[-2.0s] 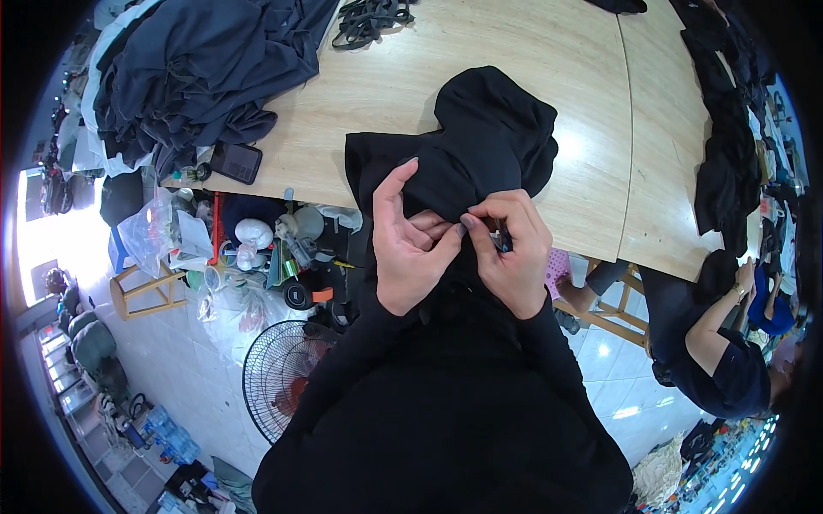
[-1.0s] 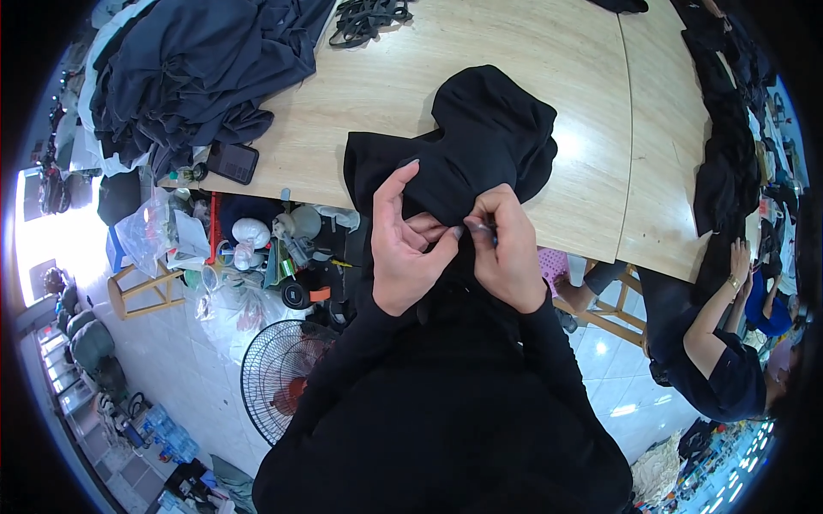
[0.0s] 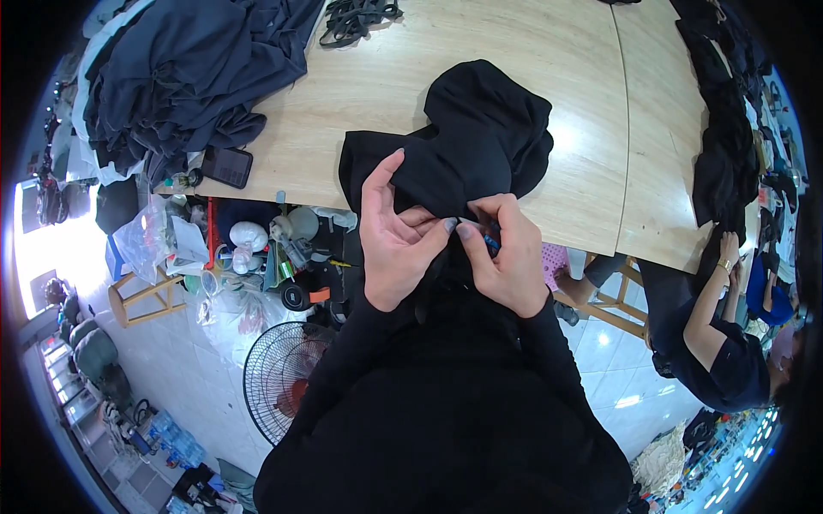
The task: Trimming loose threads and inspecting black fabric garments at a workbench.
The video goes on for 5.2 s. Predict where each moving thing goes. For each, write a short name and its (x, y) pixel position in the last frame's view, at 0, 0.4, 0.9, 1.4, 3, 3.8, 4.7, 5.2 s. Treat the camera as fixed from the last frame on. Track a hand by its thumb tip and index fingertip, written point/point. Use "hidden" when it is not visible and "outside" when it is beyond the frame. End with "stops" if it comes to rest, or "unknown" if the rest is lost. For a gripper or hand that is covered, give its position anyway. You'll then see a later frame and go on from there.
blue thread snips: (490, 236) (488, 228) (522, 231) (504, 216) (579, 197) (569, 197) (571, 200) (556, 165)
left hand: (449, 221)/(400, 152) (452, 224)/(402, 152) (452, 223)/(406, 151) (439, 214)/(442, 179) (369, 176)/(361, 169) (369, 190)/(351, 163) (440, 99)/(436, 96) (516, 133)/(503, 124)
right hand: (466, 225)/(480, 205) (456, 225)/(473, 212) (479, 224)/(493, 196) (473, 201)/(481, 181) (569, 181)/(569, 177) (559, 182)/(563, 177) (566, 183)/(565, 180) (534, 151)/(540, 157)

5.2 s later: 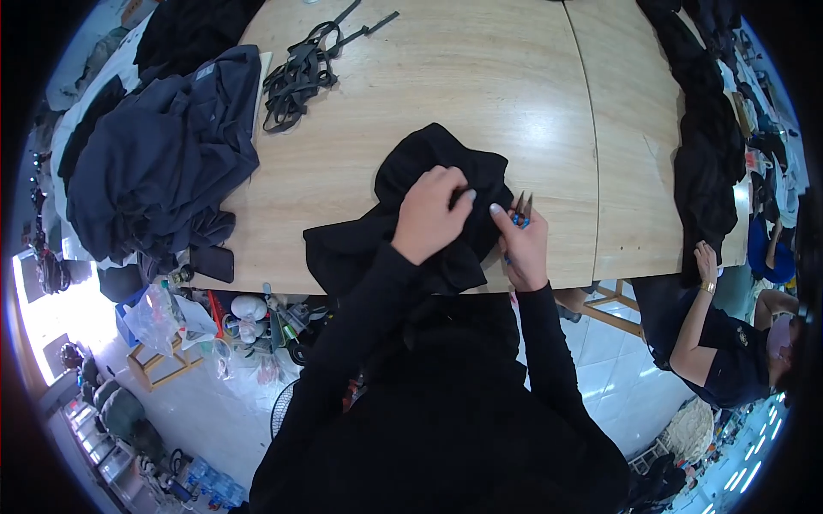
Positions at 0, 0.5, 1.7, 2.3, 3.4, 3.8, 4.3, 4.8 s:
black shorts: (418, 216) (433, 149) (430, 194) (423, 232) (425, 275) (424, 248) (427, 229) (425, 239)
blue thread snips: (521, 216) (635, 266) (530, 278) (558, 280) (604, 303) (577, 308) (574, 299) (571, 310)
left hand: (473, 196)/(459, 188) (287, 197)/(279, 184) (360, 274)/(349, 266) (316, 264)/(336, 254) (290, 305)/(308, 296) (292, 277)/(322, 265) (288, 278)/(332, 247) (291, 289)/(326, 256)
right hand: (496, 206)/(504, 209) (607, 244)/(620, 231) (513, 268)/(523, 263) (555, 254)/(555, 235) (590, 289)/(592, 269) (596, 284)/(590, 268) (584, 267)/(583, 256) (576, 282)/(578, 265)

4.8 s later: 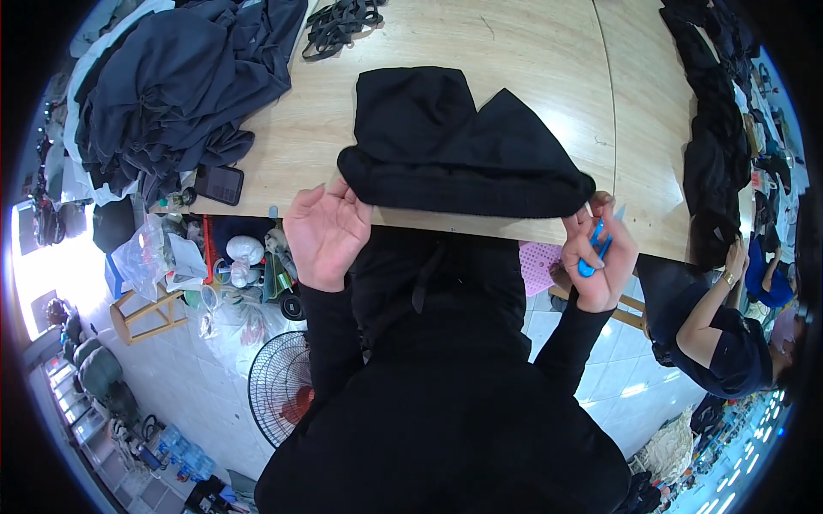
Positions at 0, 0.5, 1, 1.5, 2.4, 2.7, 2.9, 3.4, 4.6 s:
black shorts: (457, 154) (448, 164) (436, 136) (429, 138) (401, 146) (410, 146) (413, 146) (406, 157) (390, 134)
blue thread snips: (598, 243) (622, 239) (520, 245) (575, 164) (596, 200) (542, 199) (552, 200) (587, 214) (555, 196)
left hand: (306, 192)/(350, 163) (345, 197)/(347, 178) (298, 189)/(295, 178) (411, 222)/(397, 228) (348, 201)/(329, 164) (370, 216)/(340, 169) (361, 218)/(331, 171) (306, 213)/(290, 188) (500, 208)/(492, 193)
right hand: (603, 212)/(604, 197) (589, 197)/(622, 192) (483, 247)/(486, 229) (558, 149)/(564, 146) (579, 180)/(578, 171) (519, 193)/(526, 190) (527, 193)/(537, 192) (570, 193)/(573, 196) (538, 186)/(533, 180)

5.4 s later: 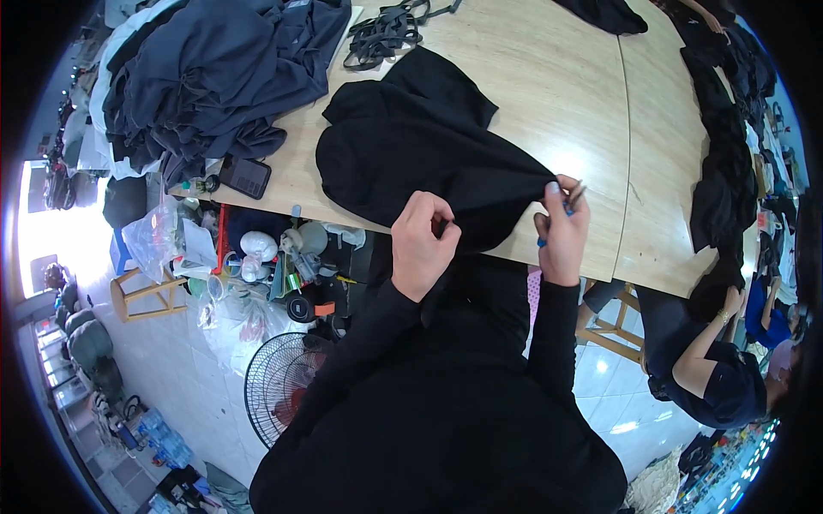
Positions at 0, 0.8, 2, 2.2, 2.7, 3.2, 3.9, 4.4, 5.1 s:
black shorts: (418, 154) (486, 197) (494, 186) (490, 187) (493, 185) (492, 186) (492, 186) (489, 182) (486, 177)
blue thread snips: (568, 206) (595, 244) (567, 248) (563, 249) (557, 257) (550, 260) (546, 260) (542, 245) (553, 261)
left hand: (451, 221)/(445, 215) (365, 211)/(371, 229) (367, 203)/(429, 166) (407, 198)/(404, 164) (484, 237)/(491, 216) (482, 245)/(480, 240) (472, 237)/(465, 242) (448, 215)/(453, 222) (467, 226)/(466, 199)
right hand: (552, 185)/(552, 183) (586, 238)/(582, 229) (556, 238)/(542, 203) (546, 241)/(535, 208) (534, 251)/(523, 231) (526, 254)/(517, 228) (520, 252)/(512, 230) (511, 230)/(513, 215) (531, 242)/(512, 236)

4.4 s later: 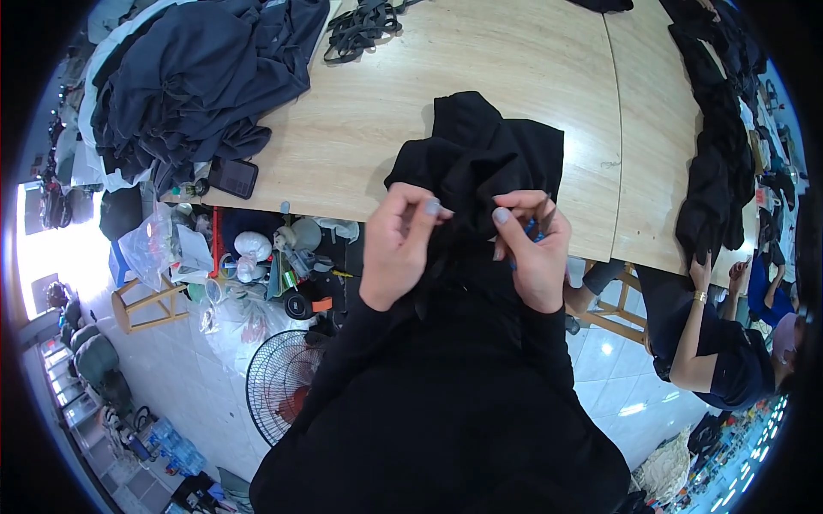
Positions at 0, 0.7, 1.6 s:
blue thread snips: (532, 226) (545, 242) (512, 247)
left hand: (433, 201)/(438, 208) (452, 211)/(449, 183) (469, 235)/(462, 216)
right hand: (498, 213)/(500, 197) (520, 224)/(500, 219) (478, 241)/(497, 232)

